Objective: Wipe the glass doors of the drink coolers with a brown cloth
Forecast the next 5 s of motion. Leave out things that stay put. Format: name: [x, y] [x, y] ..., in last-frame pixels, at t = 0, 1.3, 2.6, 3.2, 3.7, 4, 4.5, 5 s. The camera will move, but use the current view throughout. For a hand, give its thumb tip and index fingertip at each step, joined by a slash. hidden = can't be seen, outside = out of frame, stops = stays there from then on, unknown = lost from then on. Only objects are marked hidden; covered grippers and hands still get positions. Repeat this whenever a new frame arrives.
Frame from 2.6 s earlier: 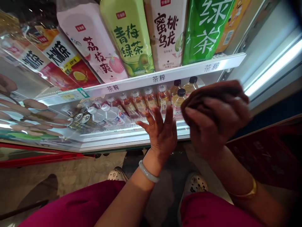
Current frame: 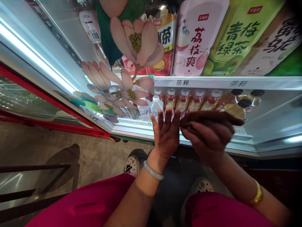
brown cloth: [210, 119] hidden [128, 11] outside hidden [143, 5] [170, 32] [213, 19]
left hand: [176, 125]/[178, 113] [154, 122]/[155, 108] [113, 101]/[97, 68] [112, 88]/[94, 49] [118, 86]/[101, 39] [126, 82]/[104, 23] [144, 80]/[131, 18] [163, 84]/[161, 25]

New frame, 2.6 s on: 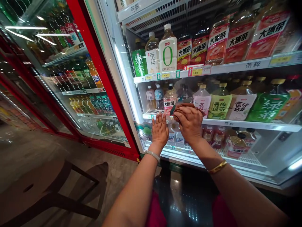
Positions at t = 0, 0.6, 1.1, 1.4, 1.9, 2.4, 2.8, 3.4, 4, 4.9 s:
brown cloth: [185, 108] [182, 105] [189, 103] [189, 108] [195, 112] [204, 111] [208, 109] [213, 112] [220, 112] [225, 105]
left hand: [165, 127]/[165, 114] [168, 121]/[167, 110] [172, 121]/[172, 109] [176, 120]/[176, 107] [183, 120]/[183, 107] [191, 122]/[191, 107] [195, 122]/[196, 107] [198, 123]/[199, 108] [201, 123]/[203, 107] [205, 124]/[207, 109]
right hand: [179, 119]/[175, 113] [175, 117]/[172, 112] [182, 113]/[179, 108] [183, 118]/[181, 116] [191, 121]/[189, 119] [199, 121]/[198, 118] [203, 120]/[202, 116] [209, 121]/[207, 117] [218, 118]/[216, 115] [219, 115]/[220, 106]

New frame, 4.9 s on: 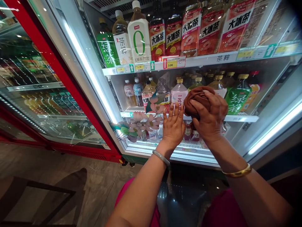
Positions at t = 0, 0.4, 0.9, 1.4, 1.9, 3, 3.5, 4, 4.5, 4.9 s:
brown cloth: [197, 101] [198, 114] [196, 114] [198, 112] [206, 106] [218, 104] [224, 103] [222, 106] [231, 107] [226, 116]
left hand: [181, 122]/[182, 105] [181, 120]/[183, 103] [183, 119]/[185, 103] [184, 119]/[185, 104] [189, 115]/[190, 99] [192, 115]/[193, 99] [201, 118]/[204, 102] stops
right hand: [193, 112]/[192, 102] [198, 122]/[195, 117] [194, 122]/[192, 117] [195, 121]/[193, 115] [204, 117]/[203, 109] [215, 116]/[215, 105] [221, 116]/[221, 105] [218, 118]/[219, 107] [224, 114]/[227, 106] [223, 118]/[225, 112]

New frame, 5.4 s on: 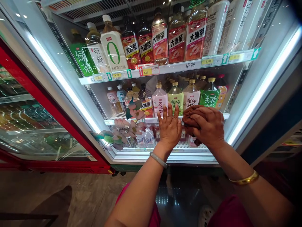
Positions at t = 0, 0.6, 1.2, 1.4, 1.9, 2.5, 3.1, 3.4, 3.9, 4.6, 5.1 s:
brown cloth: [193, 118] [197, 115] [198, 113] [197, 107] [200, 109] [199, 110] [196, 113] [190, 112] [200, 107] [194, 110] [197, 113]
right hand: [193, 122]/[191, 116] [195, 119]/[195, 114] [198, 116]/[197, 112] [195, 114]/[194, 106] [197, 113]/[197, 108] [197, 114]/[197, 109] [194, 117]/[193, 112] [188, 118]/[186, 113] [195, 110]/[197, 104] [194, 117]/[190, 110] [197, 117]/[195, 111]

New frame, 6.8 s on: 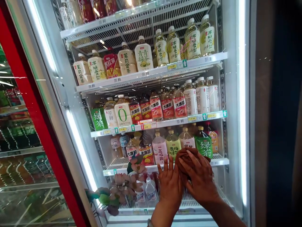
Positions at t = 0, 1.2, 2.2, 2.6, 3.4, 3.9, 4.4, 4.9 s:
brown cloth: [188, 160] [201, 109] [202, 106] [194, 91] [155, 111] [144, 112] [134, 109] [134, 108]
left hand: [176, 174]/[177, 160] [184, 110]/[182, 91] [182, 113]/[180, 94] [155, 112]/[153, 94] [145, 118]/[141, 101] [129, 119]/[123, 104] [121, 120]/[117, 106] [114, 124]/[109, 110]
right hand: [186, 173]/[181, 162] [191, 118]/[190, 106] [194, 113]/[192, 104] [186, 99]/[184, 90] [152, 119]/[145, 116] [141, 121]/[133, 118] [132, 117]/[124, 113] [130, 116]/[123, 111]

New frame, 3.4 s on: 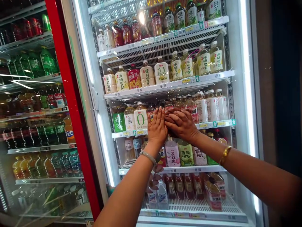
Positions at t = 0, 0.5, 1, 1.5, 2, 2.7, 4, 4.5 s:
brown cloth: [175, 117] [166, 118] [158, 115] [158, 115] [149, 116] [146, 123] [138, 111] [143, 113]
left hand: [164, 122]/[163, 109] [151, 123]/[148, 110] [144, 124]/[142, 112] [138, 127]/[136, 115] [138, 128]/[135, 116] [137, 128]/[135, 117] [137, 131]/[135, 120] [123, 124]/[117, 112]
right hand: [171, 124]/[166, 121] [163, 125]/[157, 122] [155, 122]/[149, 118] [153, 121]/[149, 116] [145, 122]/[140, 118] [143, 132]/[138, 128] [131, 116]/[128, 113] [136, 110]/[134, 106]

